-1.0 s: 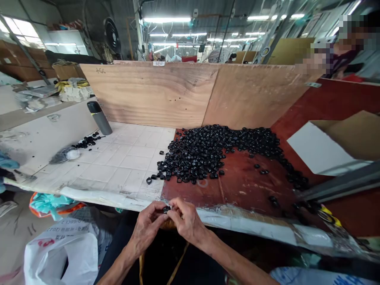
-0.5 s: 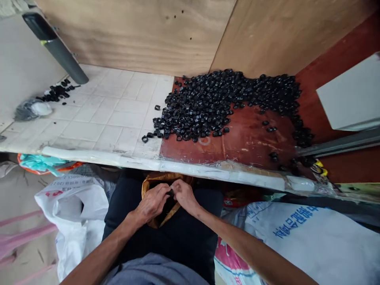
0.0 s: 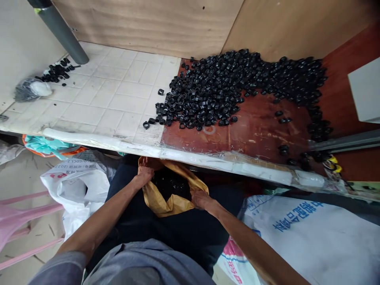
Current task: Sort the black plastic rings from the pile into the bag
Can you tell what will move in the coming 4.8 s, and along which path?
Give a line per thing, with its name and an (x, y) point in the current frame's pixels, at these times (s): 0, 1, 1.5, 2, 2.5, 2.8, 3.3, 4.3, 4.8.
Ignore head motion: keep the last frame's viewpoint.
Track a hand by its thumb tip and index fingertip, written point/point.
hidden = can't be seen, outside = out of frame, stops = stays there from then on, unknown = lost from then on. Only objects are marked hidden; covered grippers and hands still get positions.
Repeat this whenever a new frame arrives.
right hand: (184, 199)/(184, 193) (184, 204)/(178, 191) (194, 211)/(191, 213) (199, 173)/(197, 178) (202, 130)/(215, 116) (193, 132)/(194, 118) (199, 140)/(197, 139) (186, 136)/(184, 133) (188, 132)/(189, 132)

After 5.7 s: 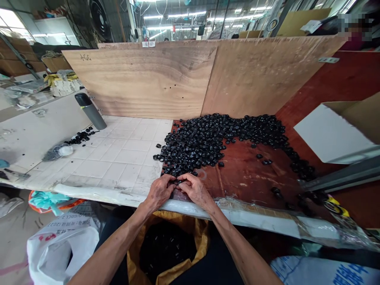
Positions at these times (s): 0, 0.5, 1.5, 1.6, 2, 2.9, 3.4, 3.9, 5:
black plastic rings: (177, 182) (177, 183) (175, 183) (175, 184) (175, 183) (173, 182) (169, 179) (169, 179) (171, 176)
right hand: (181, 185)/(177, 181) (180, 185)/(178, 181) (179, 183)/(182, 192) (179, 184)/(181, 190) (179, 186)/(178, 186) (177, 184)/(176, 183) (175, 179)/(169, 179) (171, 178)/(173, 181) (171, 179)/(171, 172)

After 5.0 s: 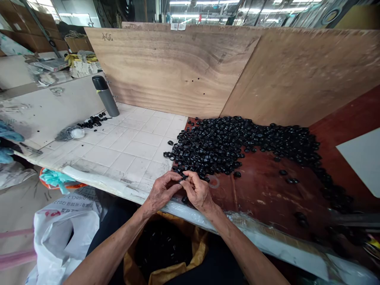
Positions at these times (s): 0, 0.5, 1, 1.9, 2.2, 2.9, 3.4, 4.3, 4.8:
black plastic rings: (182, 179) (180, 180) (179, 216) hidden hidden hidden hidden hidden hidden
black plastic rings: hidden hidden hidden (184, 189) (190, 193) (189, 196) (190, 195) (181, 215) hidden
left hand: (181, 185)/(181, 182) (179, 183)/(179, 179) (171, 219)/(180, 215) (184, 193)/(184, 184) (189, 197)/(190, 189) (188, 201)/(190, 194) (188, 201)/(188, 195) (174, 222)/(182, 219) (188, 176)/(193, 175)
right hand: (182, 182)/(182, 174) (183, 184)/(183, 185) (181, 209)/(182, 215) (195, 195)/(192, 186) (194, 197)/(191, 189) (194, 199)/(192, 194) (192, 199)/(193, 205) (185, 213)/(185, 217) (207, 183)/(203, 178)

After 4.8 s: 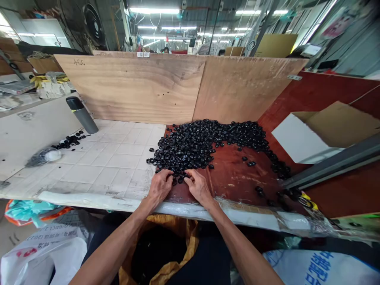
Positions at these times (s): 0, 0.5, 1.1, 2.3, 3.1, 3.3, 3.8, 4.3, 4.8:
black plastic rings: hidden (168, 195) (167, 191) (170, 191) (169, 189) (170, 189) (168, 195) (155, 220) hidden
left hand: (170, 177)/(174, 175) (167, 198)/(172, 189) (168, 196)/(169, 187) (169, 195)/(172, 188) (167, 193)/(169, 187) (168, 193)/(170, 188) (166, 200)/(168, 196) (153, 225)/(157, 219) (161, 207)/(166, 200)
right hand: (187, 179)/(183, 176) (184, 185)/(182, 182) (179, 190)/(175, 186) (173, 190)/(170, 185) (172, 192)/(175, 195) (173, 189)/(174, 194) (171, 198)/(170, 199) (158, 220)/(159, 222) (174, 196)/(172, 191)

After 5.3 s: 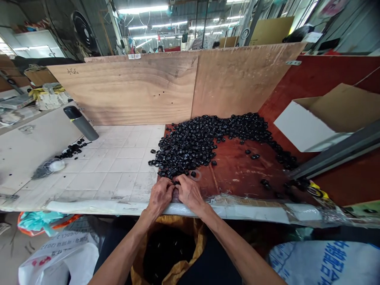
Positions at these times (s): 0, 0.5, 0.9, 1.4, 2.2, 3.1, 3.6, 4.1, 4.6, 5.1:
black plastic ring: hidden hidden hidden hidden hidden (191, 178) (177, 181) (171, 183) (170, 185) (170, 187)
left hand: (171, 185)/(172, 186) (174, 185)/(174, 181) (175, 187)/(175, 182) (176, 189)/(177, 183) (174, 191)/(175, 186) (166, 186)/(166, 180) (165, 187)/(162, 186) (167, 186)/(165, 181) (169, 188)/(169, 184) (168, 191)/(170, 185)
right hand: (179, 185)/(175, 182) (178, 184)/(176, 180) (177, 183)/(177, 178) (179, 181)/(178, 185) (176, 188)/(176, 191) (192, 180)/(188, 177) (174, 185)/(175, 180) (173, 185)/(171, 181) (174, 187)/(170, 184) (172, 185)/(171, 187)

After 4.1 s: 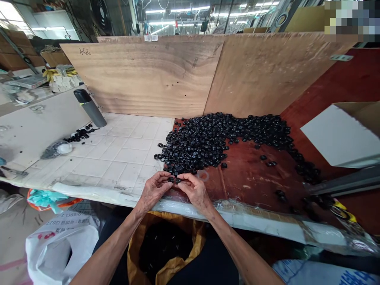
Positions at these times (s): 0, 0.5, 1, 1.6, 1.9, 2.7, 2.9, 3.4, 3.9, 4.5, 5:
black plastic ring: (172, 180) (174, 182) (174, 184) (174, 185) (172, 183) (170, 205) hidden hidden hidden hidden hidden
black plastic ring: (177, 180) (176, 182) (176, 184) (176, 185) (175, 183) (172, 205) hidden hidden hidden hidden hidden
left hand: (173, 183)/(171, 178) (174, 186)/(175, 181) (173, 188)/(176, 182) (174, 188)/(176, 183) (173, 186)/(174, 181) (165, 210)/(172, 203) (169, 200)/(170, 196) (173, 178)/(177, 178) (177, 184)/(179, 177) stops
right hand: (179, 183)/(177, 179) (179, 185)/(176, 182) (178, 183)/(177, 185) (179, 183)/(179, 191) (177, 185)/(179, 192) (171, 204)/(172, 209) (184, 192)/(184, 191) (190, 176)/(189, 174) (185, 180)/(184, 176) (182, 183)/(181, 181) (182, 183)/(179, 178)

